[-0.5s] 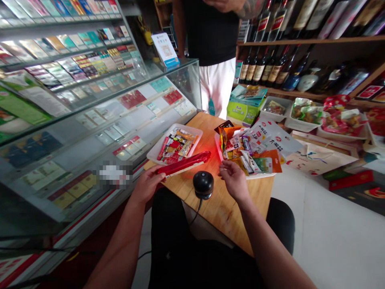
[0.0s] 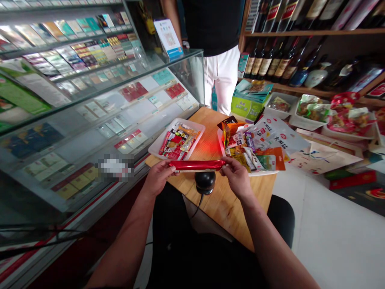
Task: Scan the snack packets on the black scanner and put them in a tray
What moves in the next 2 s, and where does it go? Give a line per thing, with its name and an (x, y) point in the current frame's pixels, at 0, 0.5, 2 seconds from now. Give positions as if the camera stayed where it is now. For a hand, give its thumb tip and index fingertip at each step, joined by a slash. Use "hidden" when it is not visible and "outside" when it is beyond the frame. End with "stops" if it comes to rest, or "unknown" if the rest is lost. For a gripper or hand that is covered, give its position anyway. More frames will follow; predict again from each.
long red snack packet: (197, 165) (199, 166) (224, 161)
left hand: (176, 168)/(176, 163) (176, 164)/(177, 157) (205, 158)/(206, 156)
right hand: (223, 166)/(222, 159) (223, 164)/(223, 163) (245, 160)/(247, 160)

